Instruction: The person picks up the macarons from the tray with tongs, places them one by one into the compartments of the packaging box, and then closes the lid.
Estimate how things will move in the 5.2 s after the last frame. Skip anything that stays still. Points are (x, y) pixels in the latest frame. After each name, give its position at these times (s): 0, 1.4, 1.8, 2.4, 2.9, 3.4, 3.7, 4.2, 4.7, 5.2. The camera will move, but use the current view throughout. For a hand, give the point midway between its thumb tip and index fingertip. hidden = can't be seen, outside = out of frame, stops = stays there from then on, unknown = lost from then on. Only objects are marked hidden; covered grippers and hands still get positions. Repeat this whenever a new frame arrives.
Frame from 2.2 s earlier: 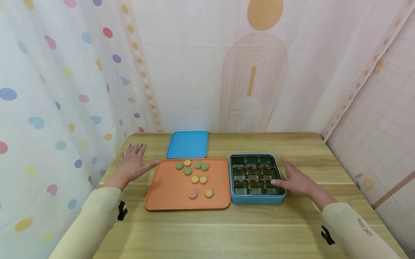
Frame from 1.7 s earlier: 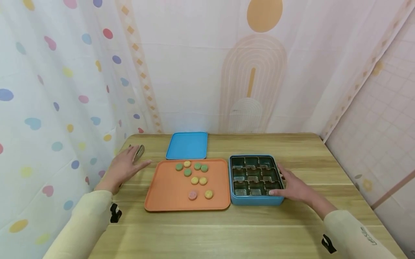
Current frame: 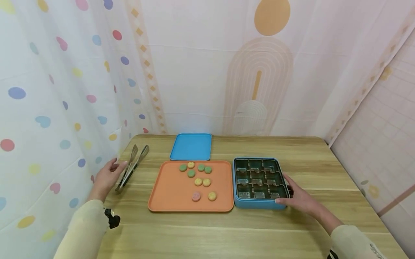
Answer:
metal tongs: (132, 166) (132, 164) (133, 163) (132, 163) (128, 161) (134, 150) (138, 146) (146, 141) (157, 142) (164, 156)
left hand: (112, 159) (120, 171) (121, 172) (121, 173) (118, 171) (121, 161) (126, 157) (133, 150) (141, 151) (148, 163)

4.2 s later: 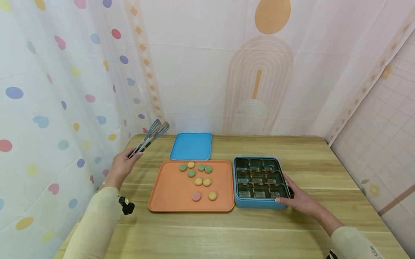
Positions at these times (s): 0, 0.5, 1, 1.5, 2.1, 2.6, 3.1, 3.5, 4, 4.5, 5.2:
metal tongs: (147, 141) (158, 143) (166, 157) (169, 171) (171, 186) (172, 193) (171, 194) (170, 190) (174, 184) (192, 174) (217, 180)
left hand: (133, 150) (141, 151) (148, 163) (149, 176) (150, 188) (149, 196) (149, 198) (149, 194) (153, 190) (170, 180) (194, 182)

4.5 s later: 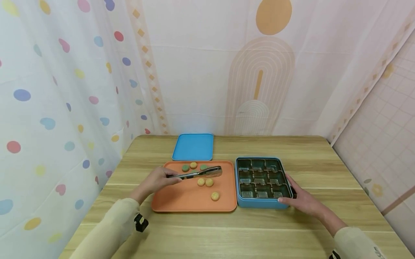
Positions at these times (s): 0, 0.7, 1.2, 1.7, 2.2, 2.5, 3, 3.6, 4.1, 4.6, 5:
metal tongs: (195, 174) (219, 180) (225, 183) (222, 180) (209, 179) (203, 178) (199, 180) (197, 182) (197, 183) (196, 185) (193, 189)
left hand: (172, 180) (197, 183) (202, 185) (199, 183) (187, 182) (181, 181) (177, 184) (176, 187) (176, 187) (175, 189) (170, 192)

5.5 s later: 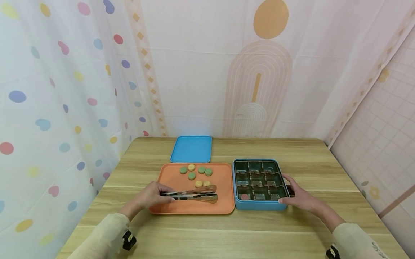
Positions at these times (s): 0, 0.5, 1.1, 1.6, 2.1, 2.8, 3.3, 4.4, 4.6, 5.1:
metal tongs: (189, 194) (189, 196) (188, 196) (190, 192) (204, 183) (237, 186) (237, 183) (203, 172) (198, 173) (181, 178)
yellow macaron: (213, 199) (213, 199) (211, 196) hidden hidden hidden (260, 196) stops
left hand: (167, 197) (168, 199) (167, 199) (168, 196) (181, 187) (213, 186) (213, 186) (183, 177) (176, 178) (160, 183)

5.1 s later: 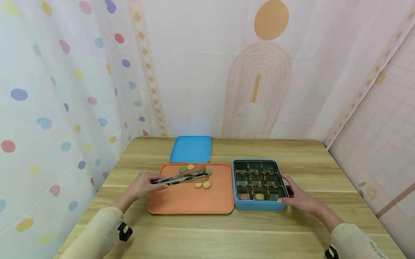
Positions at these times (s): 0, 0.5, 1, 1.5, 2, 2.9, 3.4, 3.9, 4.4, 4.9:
metal tongs: (180, 178) (176, 183) (175, 185) (175, 186) (174, 185) (182, 181) (197, 176) (218, 175) (243, 178) (254, 182)
yellow macaron: (198, 185) (198, 185) (198, 185) (198, 185) (197, 183) (202, 178) hidden hidden hidden (276, 197)
left hand: (160, 183) (155, 187) (155, 189) (155, 191) (155, 192) (162, 187) (176, 182) (195, 180) (218, 183) (230, 183)

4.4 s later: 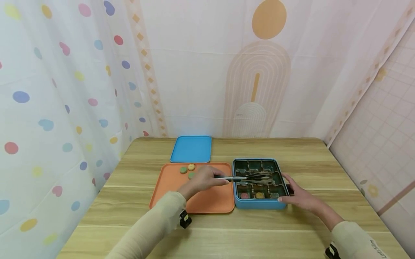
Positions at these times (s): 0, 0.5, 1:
metal tongs: (243, 178) (254, 181) (245, 173)
left hand: (218, 183) (230, 182) (220, 179)

